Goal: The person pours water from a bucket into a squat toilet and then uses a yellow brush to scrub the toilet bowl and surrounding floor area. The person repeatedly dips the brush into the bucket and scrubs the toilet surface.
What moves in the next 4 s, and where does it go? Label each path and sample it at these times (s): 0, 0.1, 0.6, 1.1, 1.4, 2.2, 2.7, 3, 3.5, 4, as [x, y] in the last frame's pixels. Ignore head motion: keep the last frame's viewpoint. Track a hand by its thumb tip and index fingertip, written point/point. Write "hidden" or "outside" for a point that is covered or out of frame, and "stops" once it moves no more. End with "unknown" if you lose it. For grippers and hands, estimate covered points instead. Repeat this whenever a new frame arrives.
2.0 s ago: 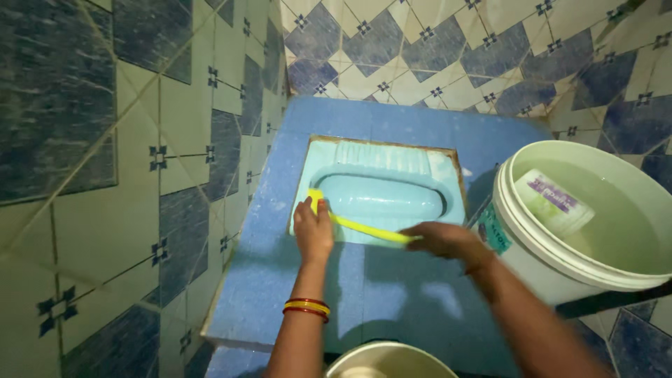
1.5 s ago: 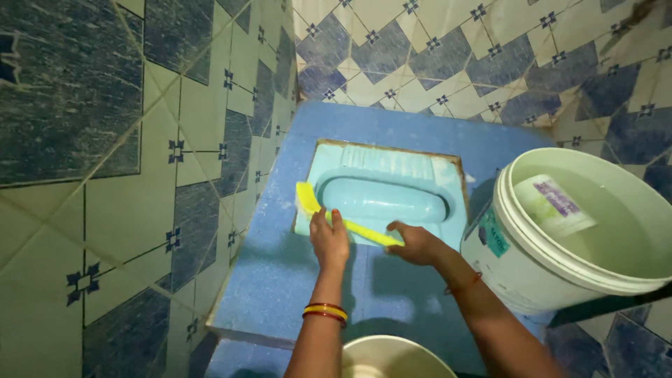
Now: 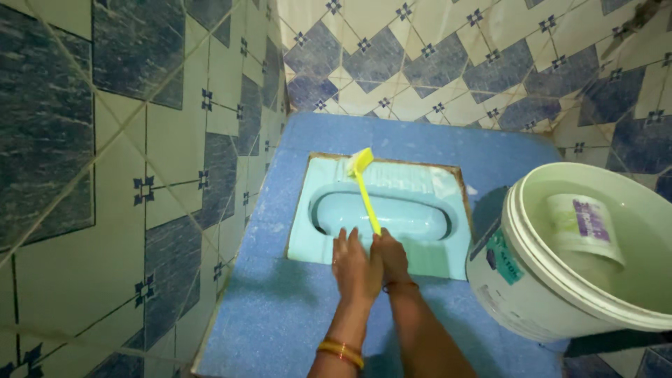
yellow toilet brush: [365, 195] [372, 199] [346, 197] [423, 204] [356, 199] [369, 199] [333, 196] [428, 204] [364, 197] [336, 194]
left hand: [376, 238]/[354, 228] [380, 229]/[360, 216] [370, 244]/[356, 229] [372, 241]/[352, 223] [373, 239]/[353, 222] [371, 236]/[352, 220] [374, 236]/[357, 218] stops
right hand: [378, 236]/[380, 239] [386, 241]/[387, 243] [366, 243]/[370, 237] [411, 241]/[414, 242] [372, 242]/[377, 235] [387, 239]/[388, 238] [366, 236]/[361, 233] [415, 236]/[417, 240] [386, 235]/[392, 230] [366, 233]/[371, 225]

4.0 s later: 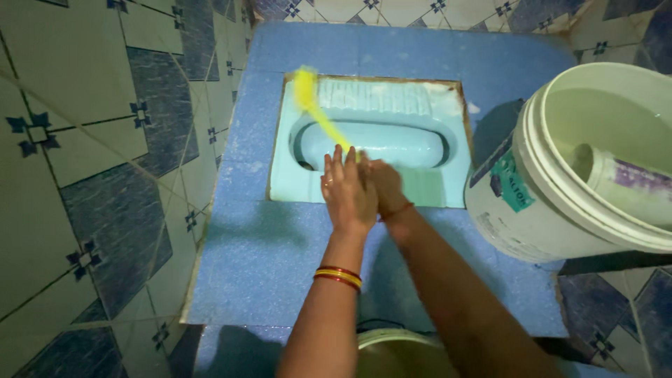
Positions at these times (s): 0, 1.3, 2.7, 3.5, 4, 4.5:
yellow toilet brush: [327, 124] [331, 147] [267, 184] [284, 109] [444, 96] [439, 79]
left hand: [368, 167]/[353, 148] [374, 168]/[355, 151] [294, 163]/[284, 152] [323, 142]/[300, 129] [353, 116]/[335, 100] [325, 106]/[310, 94]
right hand: [363, 167]/[369, 157] [374, 203]/[380, 196] [338, 206]/[341, 198] [318, 154]/[319, 134] [424, 128]/[437, 118] [443, 106]/[448, 105]

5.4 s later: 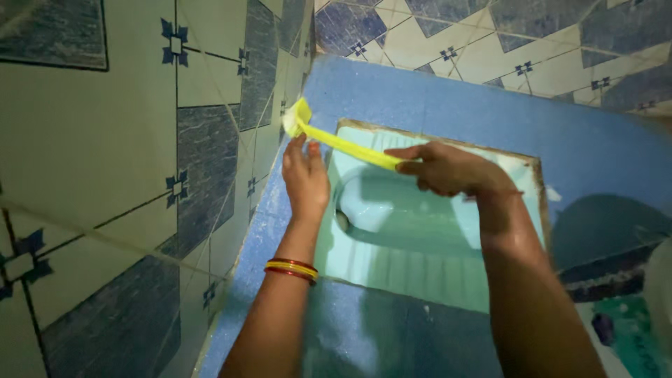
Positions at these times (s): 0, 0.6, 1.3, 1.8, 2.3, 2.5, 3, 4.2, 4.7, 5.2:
yellow toilet brush: [346, 147] [313, 93] [268, 198] [285, 189] [278, 205] [255, 53] [310, 210] [384, 186] [387, 182] [380, 180]
left hand: [314, 144]/[304, 135] [262, 116]/[245, 98] [261, 225]/[237, 204] [254, 190]/[259, 186] [288, 205]/[284, 215] [287, 177]/[295, 159] [325, 252]/[328, 260] [347, 260]/[330, 242] [352, 268]/[336, 247] [352, 265]/[336, 246]
right hand: [393, 162]/[383, 150] [328, 197]/[341, 168] [274, 263]/[279, 243] [286, 235]/[298, 205] [291, 245]/[294, 221] [283, 211]/[293, 166] [343, 274]/[346, 257] [407, 226]/[404, 220] [411, 211]/[413, 201] [416, 208]/[416, 193]

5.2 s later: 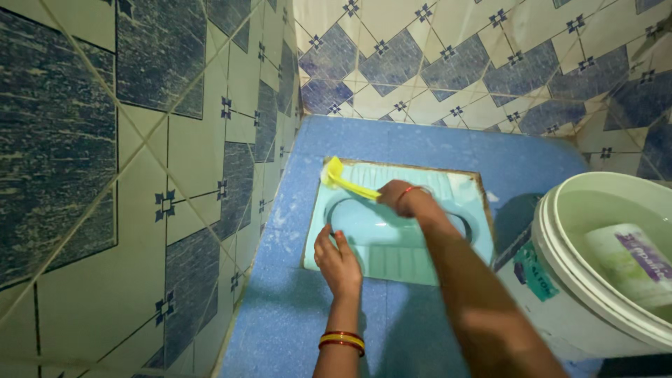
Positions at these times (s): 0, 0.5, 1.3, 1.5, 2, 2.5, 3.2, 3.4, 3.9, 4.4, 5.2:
yellow toilet brush: [354, 188] [356, 225] [361, 204] [424, 209] [411, 210] [389, 214] [408, 218] [464, 222] [350, 238] [351, 234] [392, 256]
left hand: [339, 233]/[327, 225] [340, 231]/[326, 223] [404, 248]/[384, 229] [405, 246]/[385, 229] [405, 244]/[385, 229] [404, 241]/[382, 226] [399, 260]/[377, 241] [397, 260]/[376, 241] [349, 247]/[338, 238] [309, 250]/[314, 247] [386, 258]/[381, 269]
right hand: [381, 203]/[381, 195] [382, 249]/[381, 236] [390, 249]/[394, 233] [435, 244]/[438, 240] [431, 245]/[433, 251] [419, 262]/[420, 246] [427, 260]/[429, 247] [457, 255]/[464, 255] [376, 274]/[379, 261] [379, 264]/[377, 251] [429, 279]/[429, 277]

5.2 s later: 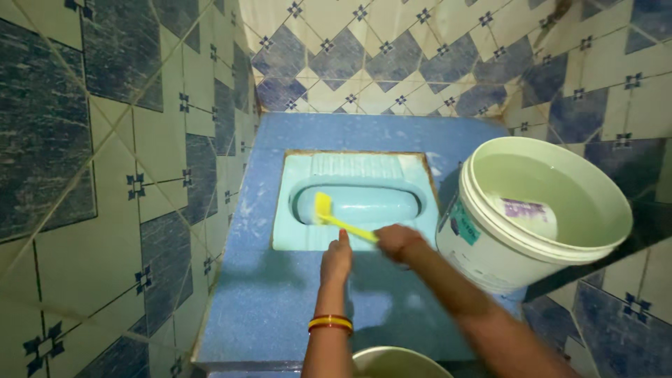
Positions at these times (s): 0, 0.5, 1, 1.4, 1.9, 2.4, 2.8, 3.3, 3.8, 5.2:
yellow toilet brush: [350, 228] [340, 222] [331, 235] [351, 226] [407, 211] [324, 213] [371, 206] [382, 205] [371, 219] [402, 189]
left hand: [345, 231]/[342, 243] [337, 226]/[331, 220] [349, 229]/[335, 223] [357, 236]/[341, 228] [349, 219]/[341, 219] [315, 210]/[312, 204] [328, 214]/[322, 212] [327, 213]/[323, 212] [349, 224]/[344, 223] [341, 218]/[338, 214]
right hand: [382, 244]/[383, 243] [356, 231]/[356, 221] [390, 250]/[378, 233] [391, 244]/[391, 231] [416, 209]/[415, 207] [344, 231]/[343, 227] [354, 224]/[356, 223] [360, 221]/[362, 222] [378, 240]/[379, 241] [403, 142]/[409, 152]

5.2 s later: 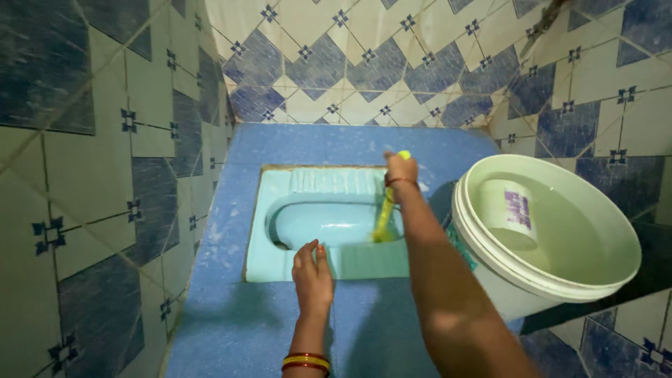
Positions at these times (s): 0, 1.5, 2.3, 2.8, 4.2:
yellow toilet brush: [386, 207] [349, 215] [327, 199] [380, 209] [307, 212]
left hand: [318, 249]/[315, 243] [361, 249]/[364, 245] [334, 229]/[317, 222] [353, 244]/[337, 236] [368, 242]/[345, 230]
right hand: [386, 156]/[392, 167] [376, 258]/[371, 256] [331, 252]/[343, 234] [377, 246]/[384, 232] [341, 251]/[342, 238]

